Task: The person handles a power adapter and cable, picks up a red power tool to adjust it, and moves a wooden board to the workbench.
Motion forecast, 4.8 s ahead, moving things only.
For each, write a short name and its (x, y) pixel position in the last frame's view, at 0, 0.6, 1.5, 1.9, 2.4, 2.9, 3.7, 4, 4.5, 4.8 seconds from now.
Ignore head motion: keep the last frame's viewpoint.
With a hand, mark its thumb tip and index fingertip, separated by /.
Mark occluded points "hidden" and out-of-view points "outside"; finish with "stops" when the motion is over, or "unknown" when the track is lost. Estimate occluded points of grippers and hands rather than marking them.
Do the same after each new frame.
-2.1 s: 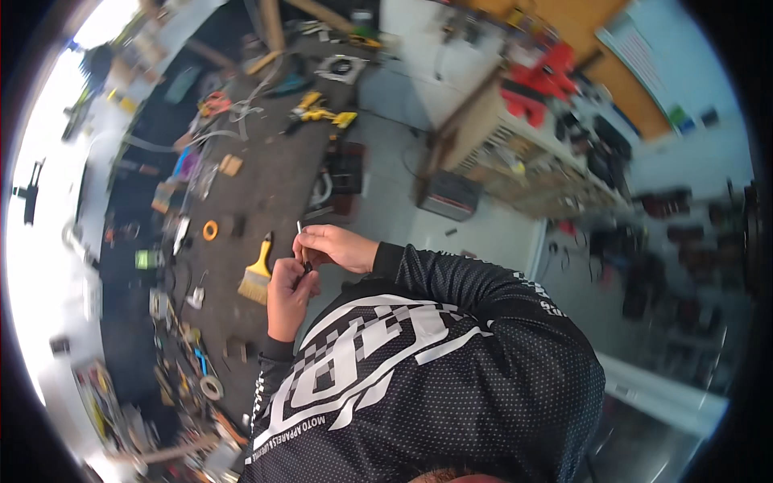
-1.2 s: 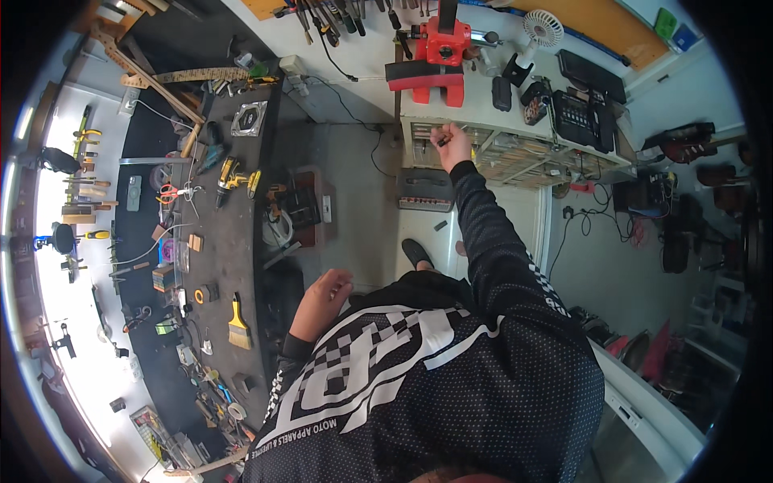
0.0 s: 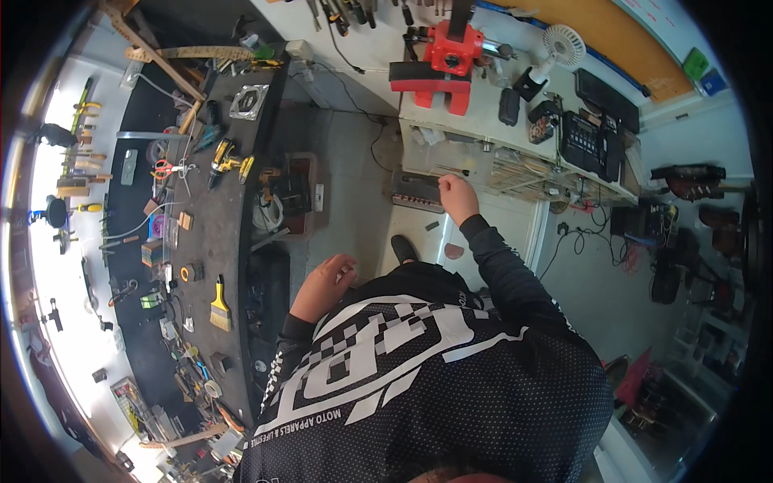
left hand: (353, 274)/(352, 265) (334, 279)/(330, 272) (246, 337)/(238, 335) (232, 350)/(225, 352) (248, 367)/(240, 368) (226, 357)/(210, 352) (231, 359)/(214, 347) (205, 334)/(197, 323) (104, 372)/(94, 367) (109, 394)/(103, 387)
right hand: (444, 181)/(443, 179) (373, 215)/(370, 210) (311, 282)/(312, 277) (273, 296)/(272, 291) (248, 294)/(249, 287) (249, 315)/(236, 311) (325, 299)/(322, 292) (330, 281)/(329, 278) (377, 282)/(379, 283) (382, 303)/(383, 302)

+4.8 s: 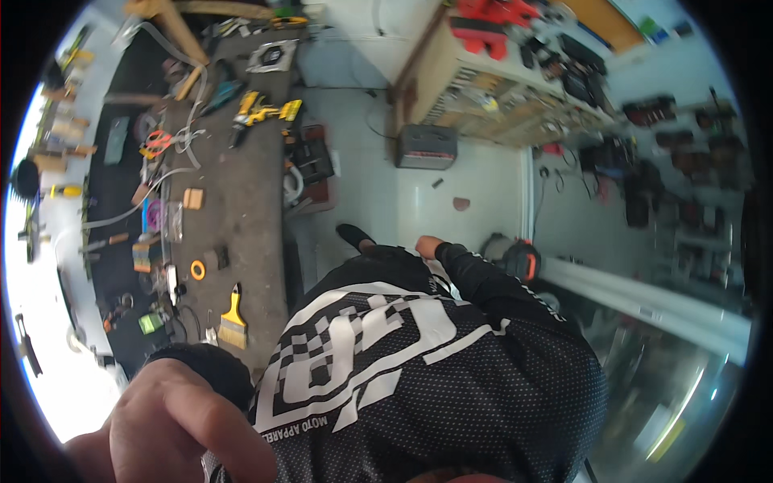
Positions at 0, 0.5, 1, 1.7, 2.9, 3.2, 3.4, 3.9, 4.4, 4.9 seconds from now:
left hand: (208, 478)/(181, 467) outside (443, 309)/(448, 305) (448, 315)/(456, 309) (512, 194)/(516, 195) (496, 204)/(499, 206) (486, 202)/(489, 205) (463, 221)/(466, 223) (465, 268)/(468, 270) (428, 171)/(428, 172)
right hand: (424, 253)/(423, 253) (424, 324)/(420, 321) (445, 351)/(448, 345) (452, 361)/(451, 354) (499, 265)/(497, 261) (501, 259)/(495, 257) (497, 261)/(494, 257) (457, 281)/(460, 276) (315, 310)/(316, 310) (384, 316)/(385, 312)

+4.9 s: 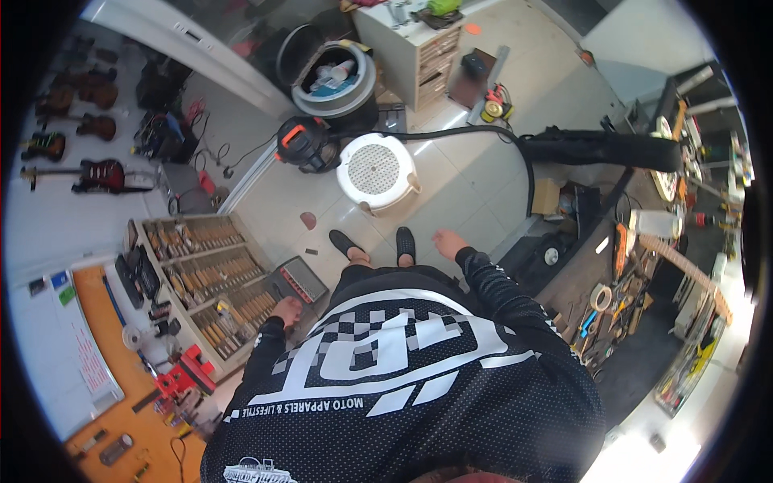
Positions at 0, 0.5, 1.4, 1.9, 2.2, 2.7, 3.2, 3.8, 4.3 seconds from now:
left hand: (300, 304)/(302, 302) (321, 290)/(320, 287) (321, 333)/(325, 332) (405, 328)/(408, 323) (402, 312)/(401, 309) (411, 302)/(411, 300) (400, 311)/(399, 313) (374, 227)/(376, 226) (374, 262)/(379, 264)
right hand: (438, 239)/(434, 238) (426, 227)/(425, 230) (315, 213)/(315, 219) (300, 208)/(306, 212) (302, 213)/(304, 223) (283, 260)/(289, 259) (281, 309)/(287, 308) (303, 326)/(309, 323) (286, 319)/(285, 315)

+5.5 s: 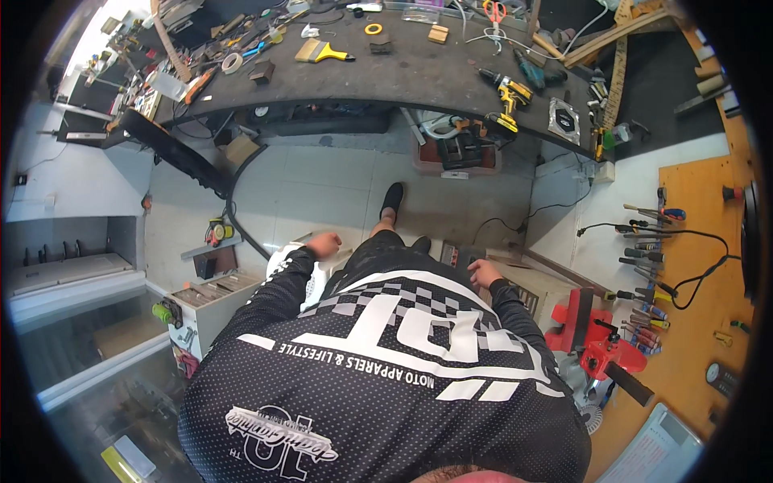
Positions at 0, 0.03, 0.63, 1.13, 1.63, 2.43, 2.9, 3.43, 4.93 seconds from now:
left hand: (337, 248)/(340, 243) (337, 248)/(340, 243) (336, 235)/(339, 232) (334, 225)/(339, 223) (342, 239)/(347, 235) (342, 240)/(348, 236) (339, 236)/(341, 231) (335, 260)/(336, 255) (281, 258)/(284, 257)
right hand: (475, 272)/(468, 271) (474, 272)/(468, 271) (467, 272)/(461, 271) (468, 260)/(464, 258) (476, 261)/(472, 261) (477, 266)/(472, 264) (475, 266)/(478, 274) (485, 236)/(485, 241) (340, 128)/(355, 127)

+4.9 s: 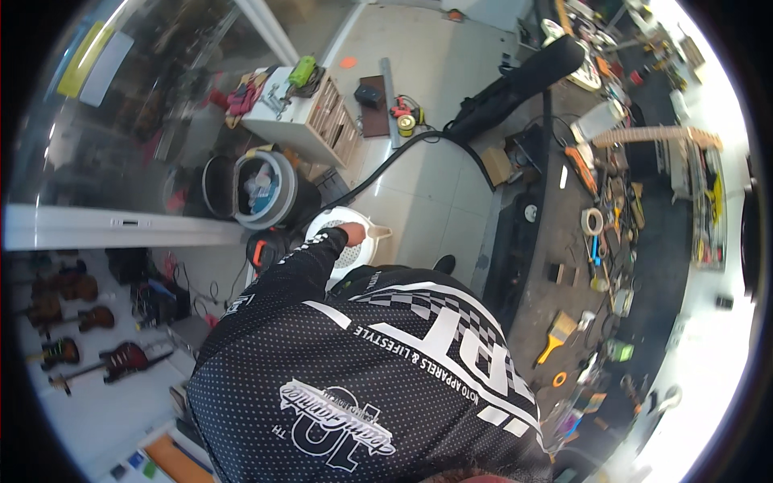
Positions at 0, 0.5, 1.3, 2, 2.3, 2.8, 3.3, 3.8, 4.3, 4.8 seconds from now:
red polisher with yellow pad and cord: (403, 110) (403, 110) (403, 110) (403, 110) (403, 110) (408, 113) (424, 89) (440, 59) outside outside
left hand: (360, 241)/(362, 242) (374, 225)/(375, 222) (372, 138)/(372, 137) (371, 148)/(369, 151) (378, 149)/(378, 150) (408, 130)/(410, 128) (397, 107)/(400, 102) (433, 90)/(437, 86) outside outside
right hand: (483, 313)/(481, 324) (490, 247)/(494, 254) (474, 157)/(472, 167) (466, 130)/(466, 134) (459, 138)/(465, 145) (419, 123)/(428, 123) (441, 97)/(450, 95) (465, 63)/(468, 72) (396, 75)/(391, 73) (423, 4)/(427, 13)

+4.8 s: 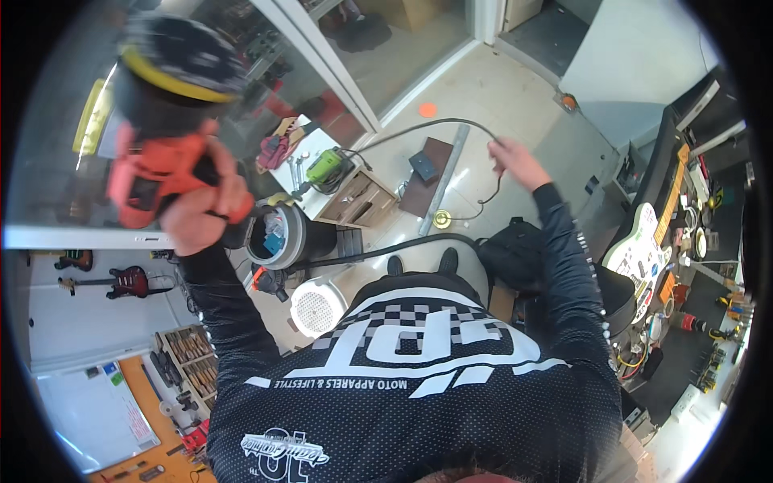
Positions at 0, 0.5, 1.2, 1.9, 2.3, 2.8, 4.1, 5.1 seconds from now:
red polisher with yellow pad and cord: (169, 145) (296, 234) (320, 250) (287, 361) (287, 359) (319, 316) (355, 346) (445, 363)
left hand: (208, 200)/(221, 128) (293, 270)/(309, 253) (317, 293)/(344, 282) (276, 403)/(315, 406) (274, 372)/(296, 364) (305, 324)/(306, 319) (346, 323)/(356, 321) (434, 372)/(429, 367)
right hand: (491, 143)/(492, 156) (539, 91)/(506, 107) (327, 409)/(322, 390) (356, 396)/(358, 389) (399, 357)/(425, 349) (367, 375)/(390, 373) (390, 347)/(398, 344) (445, 380)/(439, 363)

